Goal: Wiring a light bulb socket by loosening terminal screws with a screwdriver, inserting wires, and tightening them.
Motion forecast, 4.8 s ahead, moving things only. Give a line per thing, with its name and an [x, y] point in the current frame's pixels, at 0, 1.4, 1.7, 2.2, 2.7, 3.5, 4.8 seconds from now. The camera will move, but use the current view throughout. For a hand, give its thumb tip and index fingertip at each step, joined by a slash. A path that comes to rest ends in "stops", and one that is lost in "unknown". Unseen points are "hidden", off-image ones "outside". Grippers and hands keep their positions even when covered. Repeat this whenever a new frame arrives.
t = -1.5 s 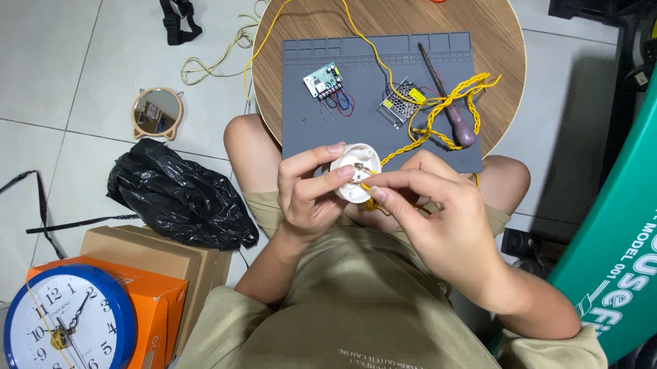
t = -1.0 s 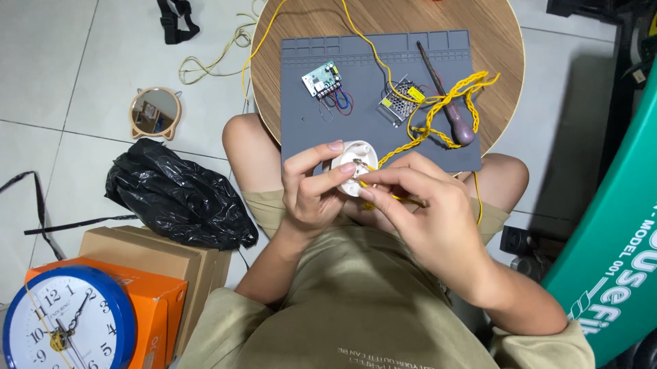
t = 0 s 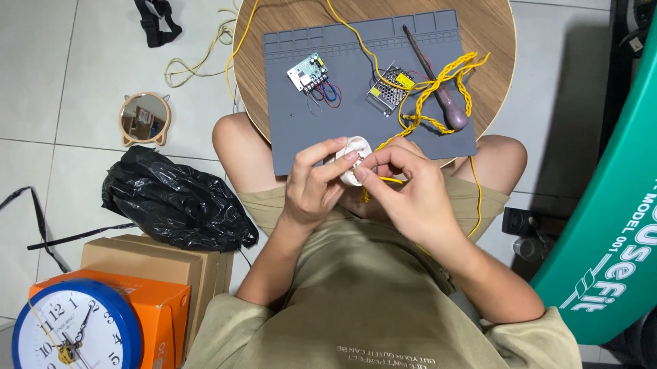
white round bulb socket: [353, 161] [352, 106] [349, 101] [356, 94] [355, 101] [351, 97] [346, 96]
thin yellow wire: [392, 180] [368, 165] [416, 165] [406, 138] [414, 140] [387, 141] [381, 162]
left hand: [358, 162]/[354, 151] [354, 113]/[342, 108] [350, 116]/[343, 94] [354, 110]/[336, 69] [353, 118]/[342, 81] [359, 114]/[345, 71] [360, 109]/[348, 68]
right hand: [359, 174]/[361, 173] [359, 122]/[359, 117] [352, 118]/[351, 111] [287, 103]/[278, 87] [292, 101]/[283, 103] [376, 92]/[372, 83] [353, 102]/[359, 101]

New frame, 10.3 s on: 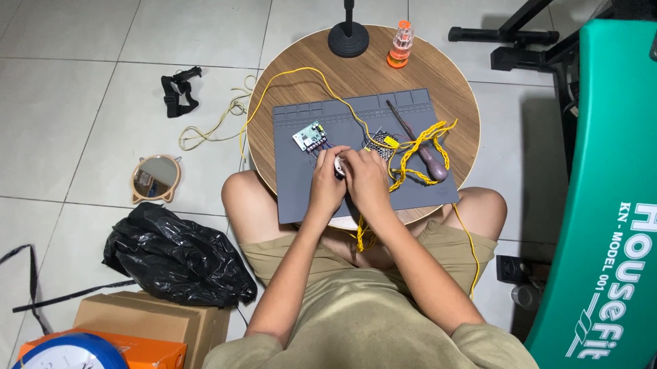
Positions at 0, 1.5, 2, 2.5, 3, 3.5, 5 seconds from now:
purple-handled screwdriver: [421, 147] [417, 147] [531, 188] [396, 141] [393, 141] [391, 140] [372, 132]
left hand: [350, 171]/[348, 149] [356, 179]/[344, 153] [352, 180]/[345, 160] [354, 178]/[342, 164] stops
right hand: [342, 166]/[342, 160] [425, 176]/[435, 162] [605, 228]/[611, 180] [403, 133]/[426, 114] [397, 131]/[420, 113] [394, 132]/[415, 113] [370, 124]/[395, 93]

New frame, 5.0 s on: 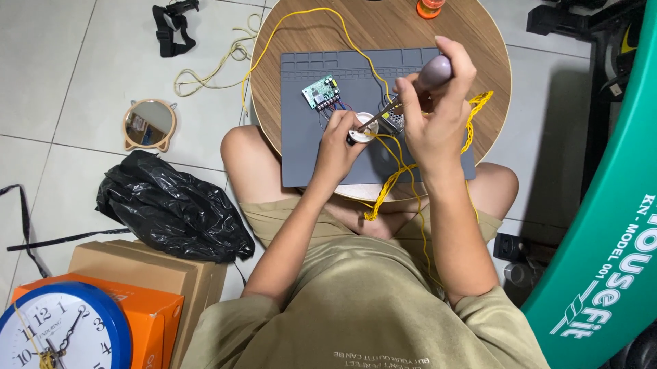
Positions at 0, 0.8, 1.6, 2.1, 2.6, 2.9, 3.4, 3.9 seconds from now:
purple-handled screwdriver: [409, 92] [415, 92] [385, 103] [378, 108] [383, 92] [381, 87] [384, 90] [397, 93]
thin yellow wire: [416, 195] [417, 195] [417, 196] [418, 198] [415, 192] [413, 185] [411, 177] [411, 173]
right hand: [402, 80]/[445, 42] [416, 76]/[455, 40] [377, 104]/[393, 60] [367, 104]/[379, 74] [397, 79]/[409, 62] [394, 81]/[387, 63] [382, 74]/[387, 50] [398, 70]/[404, 53]

